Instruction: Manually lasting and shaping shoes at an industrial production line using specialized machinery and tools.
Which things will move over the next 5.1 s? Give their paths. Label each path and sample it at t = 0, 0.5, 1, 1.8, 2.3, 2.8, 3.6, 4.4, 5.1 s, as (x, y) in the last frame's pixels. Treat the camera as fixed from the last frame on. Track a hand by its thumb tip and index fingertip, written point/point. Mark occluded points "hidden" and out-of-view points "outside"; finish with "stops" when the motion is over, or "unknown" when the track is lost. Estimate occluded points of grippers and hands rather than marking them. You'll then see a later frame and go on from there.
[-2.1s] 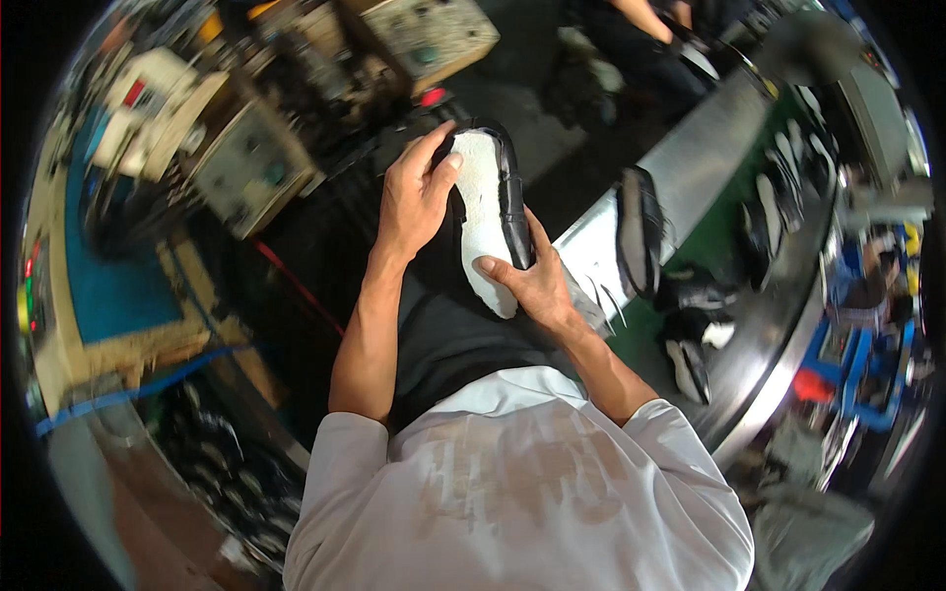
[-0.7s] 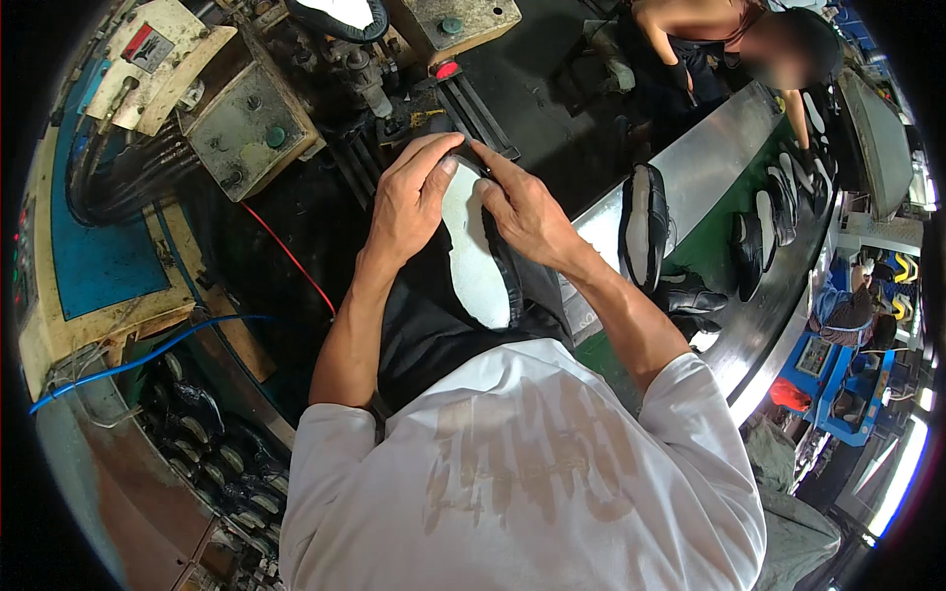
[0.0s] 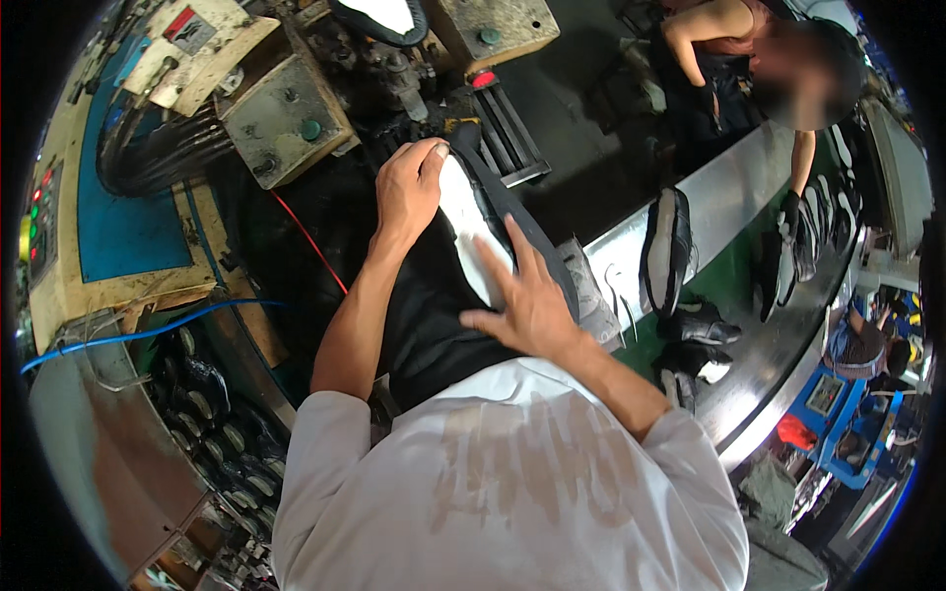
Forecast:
black leather shoe with white insole: (473, 229) (475, 196) outside outside outside hidden hidden hidden hidden
black leather shoe with white insole: (381, 15) (381, 15) (352, 40) (354, 231) (368, 217) (376, 193) (349, 327) (498, 533) hidden
left hand: (444, 150)/(446, 144) (411, 157)/(425, 143) outside/(338, 0) (277, 236)/(334, 205) (291, 187)/(353, 168) (310, 162)/(345, 156) (344, 429)/(312, 408) (493, 540)/(490, 552) (341, 301)/(327, 280)
right hand: (480, 304)/(481, 235) (516, 295)/(483, 260) (476, 75)/(435, 17) (376, 35)/outside (346, 1)/outside outside (273, 275)/(280, 278) (360, 216)/(361, 218) (522, 135)/(512, 130)

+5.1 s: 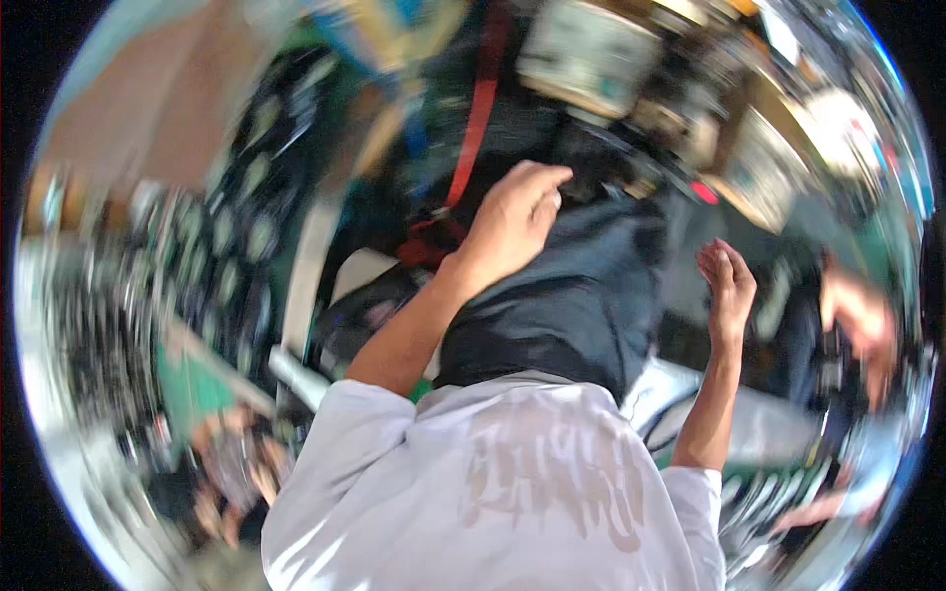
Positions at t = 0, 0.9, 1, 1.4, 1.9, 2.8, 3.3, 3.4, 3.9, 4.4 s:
black leather shoe with white insole: hidden hidden hidden hidden hidden (786, 139) (786, 139) (786, 139) (786, 139) (798, 75)
black leather shoe with white insole: hidden (551, 499) (548, 495) (561, 471) (684, 291) (657, 278) (663, 284) (666, 280) (688, 260) (821, 142)
left hand: (545, 201)/(554, 178) (650, 353)/(659, 355) (654, 359)/(663, 360) (644, 400)/(657, 399) (712, 242)/(716, 227) (672, 210)/(682, 200) (671, 211)/(684, 208) (673, 205)/(673, 204) (670, 170)/(670, 162) (737, 52)/(735, 63)
right hand: (722, 255)/(714, 244) (524, 514)/(556, 532) (519, 502)/(550, 518) (537, 468)/(546, 479) (631, 311)/(662, 302) (679, 233)/(687, 222) (648, 251)/(679, 234) (625, 277)/(672, 247) (623, 326)/(644, 288) (757, 208)/(784, 162)

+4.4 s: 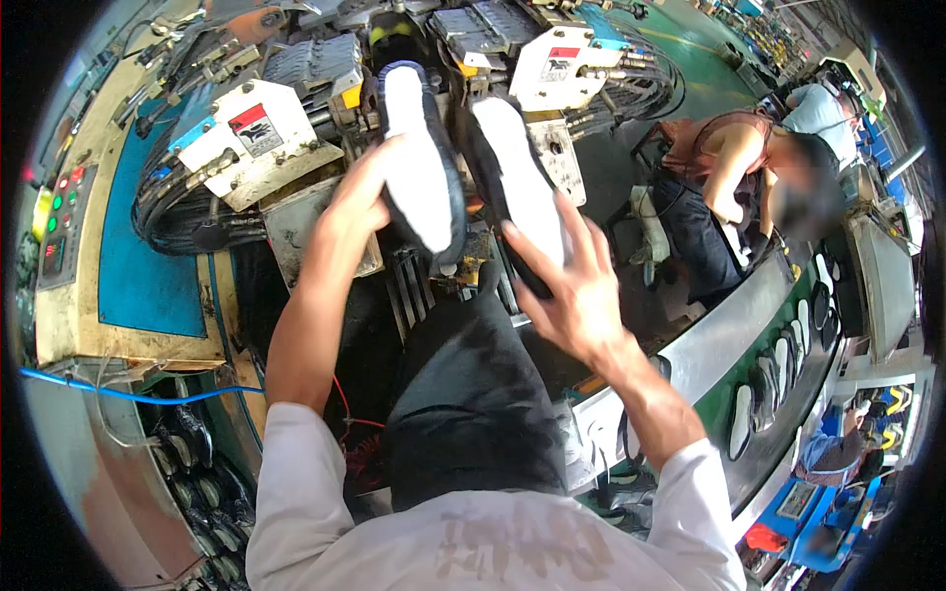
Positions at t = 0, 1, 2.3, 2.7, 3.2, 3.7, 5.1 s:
black leather shoe with white insole: (420, 170) (346, 442) (355, 354) (315, 496) outside hidden hidden
black leather shoe with white insole: (513, 189) (415, 132) (416, 88) hidden hidden hidden hidden
left hand: (402, 141)/(416, 143) (304, 435)/(353, 406) (346, 354)/(343, 329) (327, 482)/(313, 459) outside (262, 521)/(247, 511) (624, 412)/(626, 386)
right hand: (521, 288)/(504, 233) (429, 207)/(410, 155) (369, 207)/(365, 163) (304, 419)/(300, 387) (351, 395)/(352, 387) (487, 336)/(478, 322) (574, 503)/(567, 479)

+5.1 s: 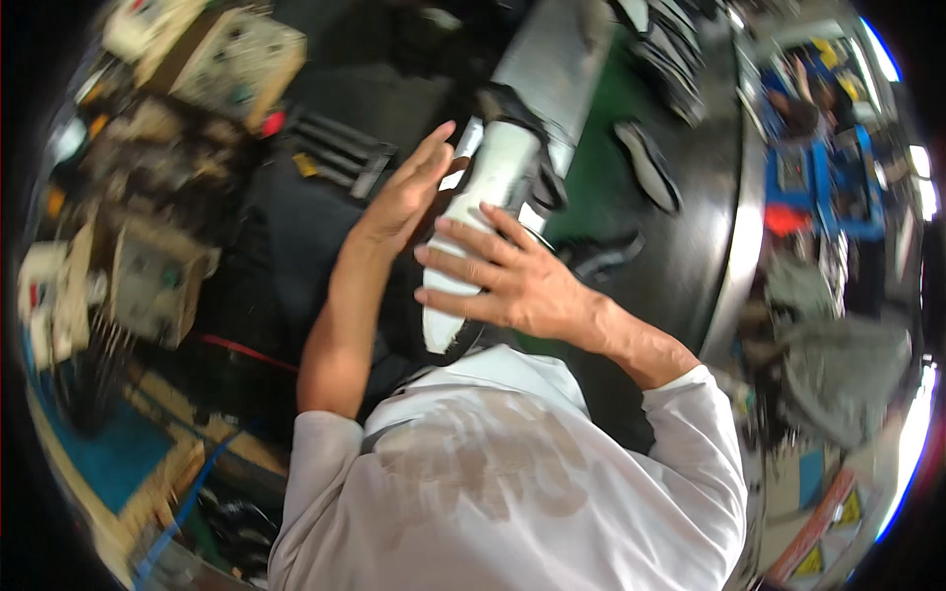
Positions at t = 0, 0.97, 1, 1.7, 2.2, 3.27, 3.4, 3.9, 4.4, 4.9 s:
black leather shoe with white insole: hidden hidden hidden (114, 156) (68, 301) (140, 296) (135, 288) (241, 475) (488, 555) (489, 533)
black leather shoe with white insole: (480, 222) (326, 264) (329, 261) (315, 151) (130, 125) hidden hidden (132, 71) stops
left hand: (445, 157)/(448, 134) (237, 233)/(236, 230) (241, 233)/(240, 228) (115, 172)/(119, 186) (93, 345)/(120, 278) (168, 309)/(175, 293) (179, 301)/(159, 296) (255, 453)/(253, 471) (475, 559)/(491, 568) (458, 522)/(441, 541)
right hand: (489, 301)/(436, 282) (378, 324)/(336, 255) (383, 324)/(334, 269) (345, 227)/(295, 198) (146, 173)/(103, 166) (106, 135)/(84, 129) (111, 120)/(90, 114) (153, 172)/(127, 186) (275, 200)/(272, 199) (279, 219)/(273, 220)

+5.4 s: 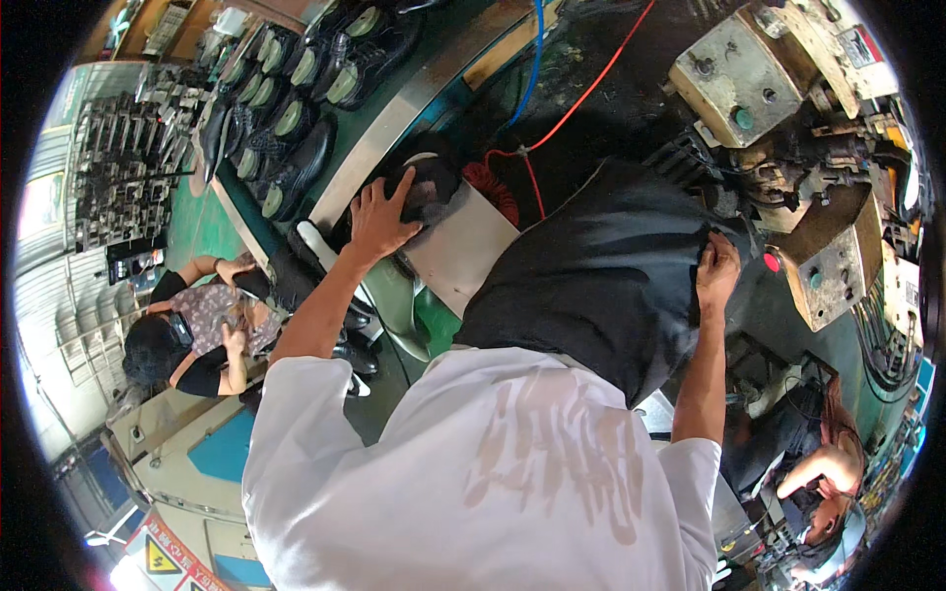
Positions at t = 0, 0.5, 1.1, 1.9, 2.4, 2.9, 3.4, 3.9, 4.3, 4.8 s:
black cap: (414, 185) (400, 207) (400, 207) (400, 207) (400, 207) (400, 207) (400, 207) (400, 207) hidden hidden
green shoe last: (395, 306) (395, 306) (386, 344) (265, 345) (242, 311) (299, 399) (305, 390) hidden hidden hidden
left hand: (416, 230)/(413, 171) (375, 328)/(377, 325) (393, 396)/(379, 364) (311, 386)/(291, 371) (285, 335)/(287, 317) (336, 413)/(334, 413) (337, 393)/(325, 396) (260, 315)/(261, 310) (707, 263)/(717, 276) (654, 390)/(656, 400)
right hand: (711, 247)/(711, 235) (714, 244)/(713, 233) (711, 238)/(709, 227) (703, 225)/(701, 215) (709, 233)/(706, 222) (710, 224)/(709, 215) (712, 231)/(712, 220) (709, 240)/(709, 223) (715, 436)/(732, 436) (472, 460)/(453, 444)

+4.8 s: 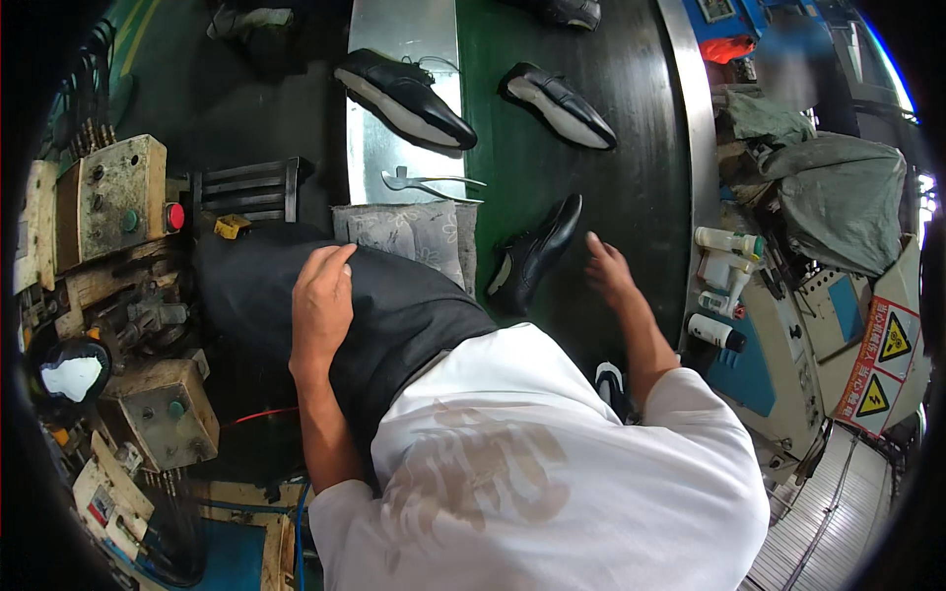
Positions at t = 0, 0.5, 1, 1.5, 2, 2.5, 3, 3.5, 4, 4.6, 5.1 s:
black leather shoe with white insole: (71, 375) (71, 375) (71, 375) (71, 375) (71, 375) (71, 375) (71, 375) (71, 375) (71, 375) (87, 408) (148, 525)
black leather shoe with white insole: (535, 254) (455, 222) (270, 334) (278, 342) (293, 328) (282, 351) (285, 393) (258, 330) (264, 318) (71, 330) (71, 366)
left hand: (346, 270)/(351, 248) (360, 196)/(356, 166) (223, 354)/(194, 336) (206, 374)/(193, 355) (226, 367)/(225, 318) (248, 382)/(209, 362) (291, 443)/(234, 429) (209, 346)/(207, 331) (226, 338)/(216, 318) (83, 412)/(85, 378) (178, 550)/(139, 475)
right hand: (591, 237)/(593, 251) (467, 274)/(399, 247) (213, 335)/(196, 285) (242, 353)/(211, 320) (233, 319)/(225, 291) (310, 375)/(282, 303) (333, 351)/(253, 336) (339, 343)/(281, 370) (333, 308)/(288, 342) (121, 340)/(84, 359) (107, 378)/(82, 391)

